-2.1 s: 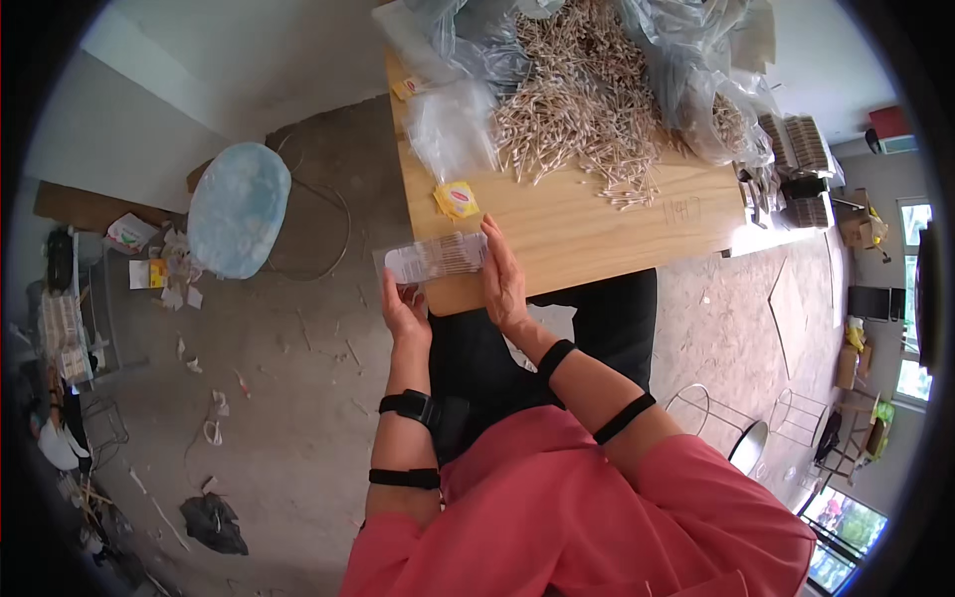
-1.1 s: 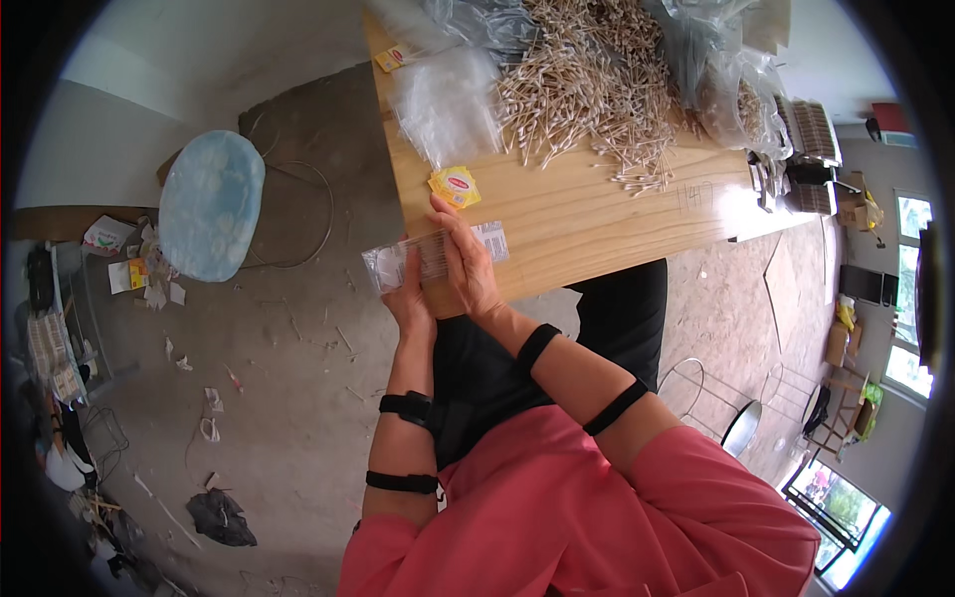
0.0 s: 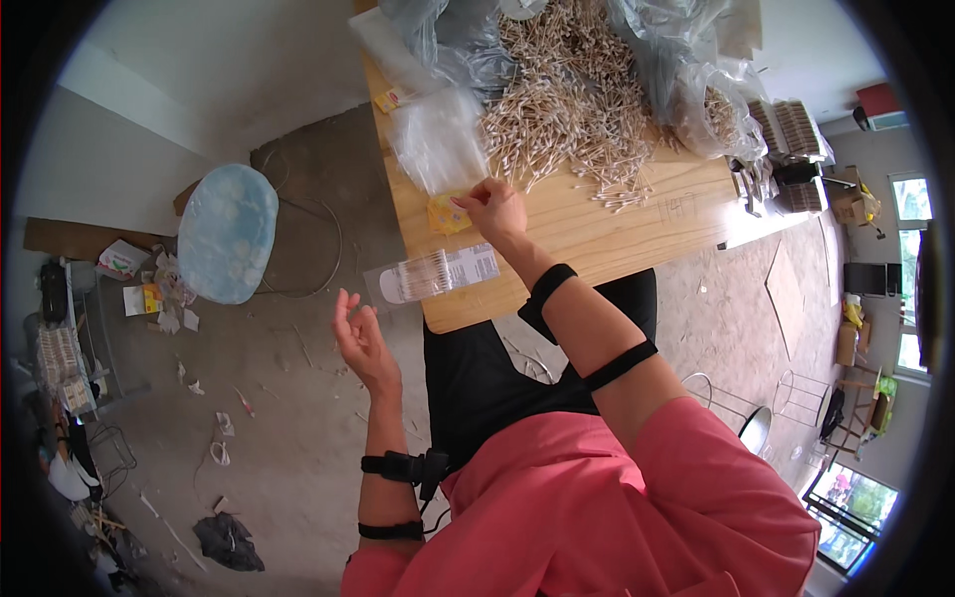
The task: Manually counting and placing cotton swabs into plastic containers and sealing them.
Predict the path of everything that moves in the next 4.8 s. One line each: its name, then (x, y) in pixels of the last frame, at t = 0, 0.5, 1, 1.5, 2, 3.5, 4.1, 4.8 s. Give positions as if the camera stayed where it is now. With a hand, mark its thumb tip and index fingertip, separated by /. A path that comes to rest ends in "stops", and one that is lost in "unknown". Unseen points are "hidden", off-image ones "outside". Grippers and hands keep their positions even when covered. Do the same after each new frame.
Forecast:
yellow paper label: (451, 210) (445, 314) (462, 260) (443, 265) (421, 272) stops
left hand: (366, 309)/(342, 292) (448, 312)/(447, 309) (369, 268)/(359, 269) (389, 269)/(390, 277) (392, 269)/(393, 280) (384, 275)/(393, 284) (406, 288)/(405, 295) (404, 293)/(403, 303)
right hand: (453, 205)/(472, 202) (463, 312)/(465, 313) (462, 262)/(468, 251) (452, 262)/(454, 251) (437, 271)/(440, 255) (466, 277)/(461, 260) (445, 292)/(446, 285) (442, 289)/(446, 282)

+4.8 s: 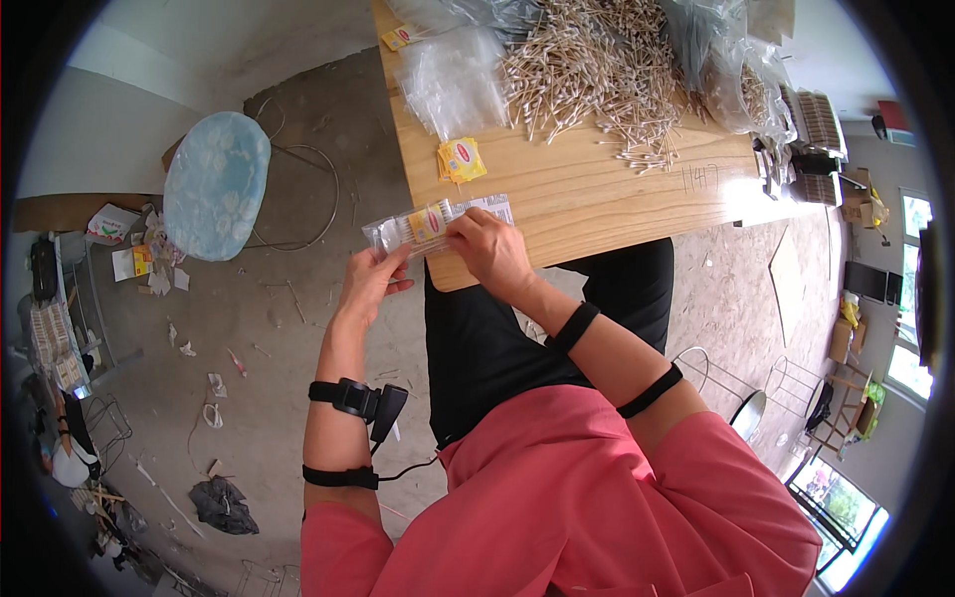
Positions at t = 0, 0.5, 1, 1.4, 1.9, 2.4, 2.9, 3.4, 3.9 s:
right hand: (450, 241)/(455, 234) (455, 230)/(463, 229) (462, 232)/(464, 228) (458, 233)/(463, 229) (463, 235)/(464, 230) (457, 227)/(467, 225) (460, 231)/(467, 226) (462, 232)/(466, 227) (459, 223)/(465, 220)

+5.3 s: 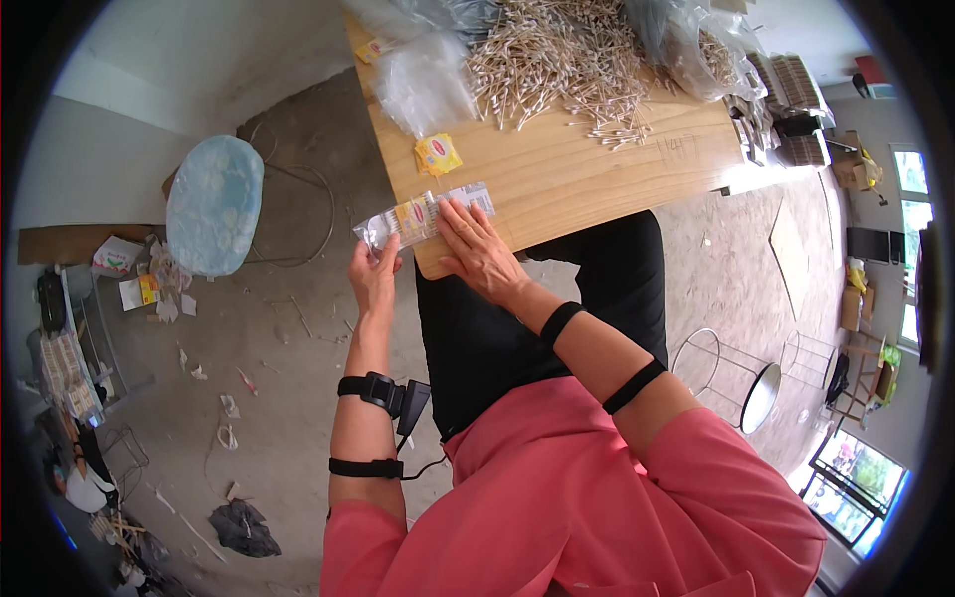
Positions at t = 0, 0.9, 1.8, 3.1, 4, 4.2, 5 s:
left hand: (391, 233)/(388, 235) (367, 239)/(345, 218) (379, 221)/(382, 229) (374, 231)/(343, 219) (375, 214)/(378, 233) stops
right hand: (444, 260)/(438, 216) (457, 236)/(449, 197) (421, 209)/(411, 183) (478, 216)/(461, 198) (436, 186)/(430, 178) (443, 182)/(437, 174) (411, 217)/(414, 184)

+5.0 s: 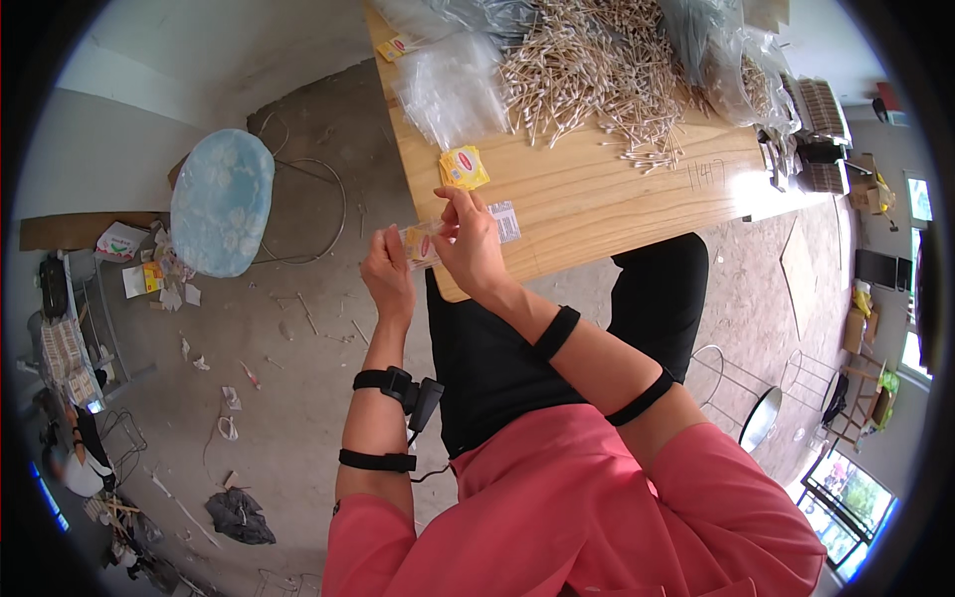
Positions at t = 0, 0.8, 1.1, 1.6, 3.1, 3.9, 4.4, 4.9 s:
yellow paper label: (419, 243) (422, 246) (424, 246) (423, 246) (428, 244) (428, 241) (433, 240) (453, 235)
right hand: (432, 231)/(436, 195) (474, 221)/(465, 216) (467, 220)/(461, 214) (448, 242)/(449, 231) (447, 249)/(455, 237) (446, 240)/(455, 236) (450, 239)/(458, 229) (464, 226)/(471, 223)

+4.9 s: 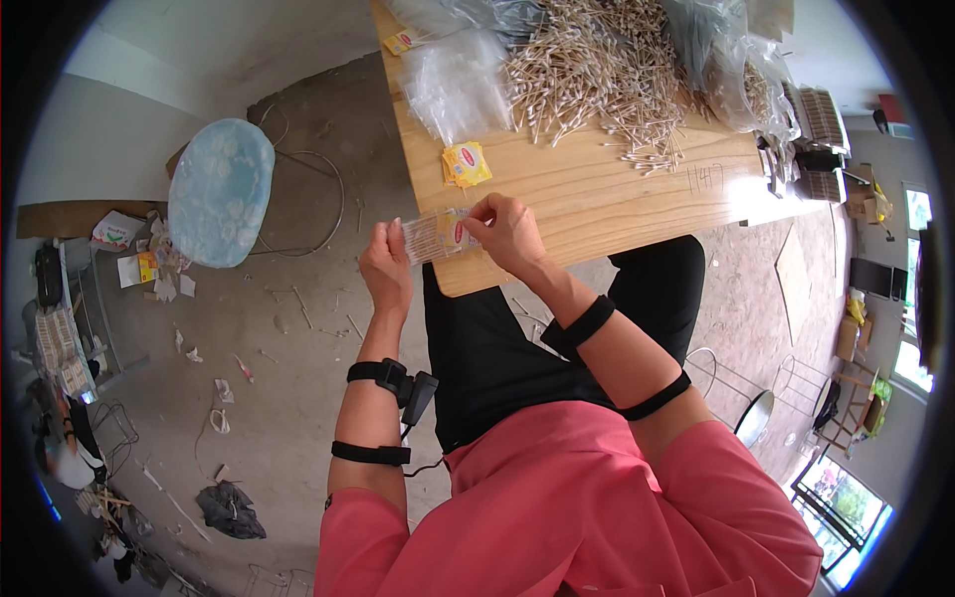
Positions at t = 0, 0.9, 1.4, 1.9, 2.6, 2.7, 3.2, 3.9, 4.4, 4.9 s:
yellow paper label: (454, 230) (431, 236) (433, 235) hidden hidden hidden hidden (426, 240) stops
left hand: (397, 220)/(396, 233) (399, 220)/(398, 234) (393, 219)/(396, 235) (442, 252)/(420, 211) (449, 254)/(426, 206) (435, 246)/(413, 204) (446, 251)/(431, 214) (404, 223)/(397, 222) (400, 222)/(400, 230) (397, 222)/(398, 222)
right hand: (465, 222)/(472, 219) (444, 223)/(450, 219) (454, 220)/(442, 199) (491, 241)/(479, 207) (471, 259)/(460, 223) (471, 255)/(460, 219) (464, 240)/(454, 205) stops

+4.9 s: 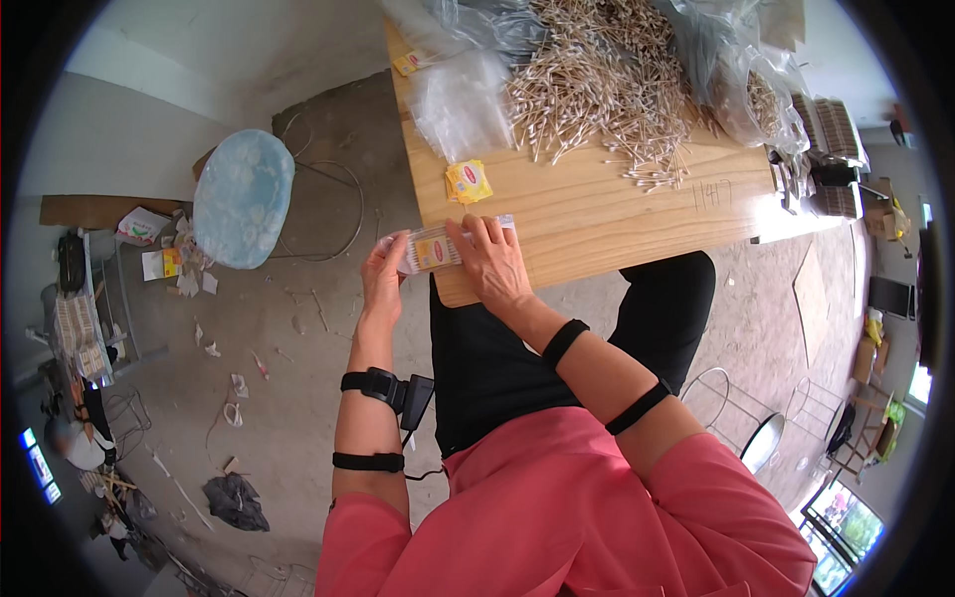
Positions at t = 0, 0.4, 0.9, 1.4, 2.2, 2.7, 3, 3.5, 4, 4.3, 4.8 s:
small bunch of cotton swabs: hidden hidden hidden hidden (534, 156) (550, 218) (559, 217) (553, 244) (553, 242) (557, 243) (557, 250)
wooden cotton swab: hidden hidden hidden hidden hidden (644, 203) (644, 203) (644, 203) (636, 186) (621, 195) hidden
left hand: (404, 235)/(406, 234) (398, 232)/(404, 232) (386, 232)/(399, 245) (385, 237)/(386, 242) (543, 176)/(540, 168) (545, 233)/(545, 224) (548, 233)/(548, 226) (538, 248)/(538, 245) (545, 252)/(549, 235) (550, 254)/(556, 232) (556, 258)/(559, 230)
right hand: (467, 255)/(453, 220) (472, 252)/(458, 219) (470, 225)/(457, 196) (468, 237)/(458, 205) (603, 250)/(600, 242) (587, 226)/(591, 223) (597, 224)/(601, 223) (591, 220)/(591, 216) (585, 216)/(586, 213) (590, 216)/(591, 212) (578, 184)/(584, 181)

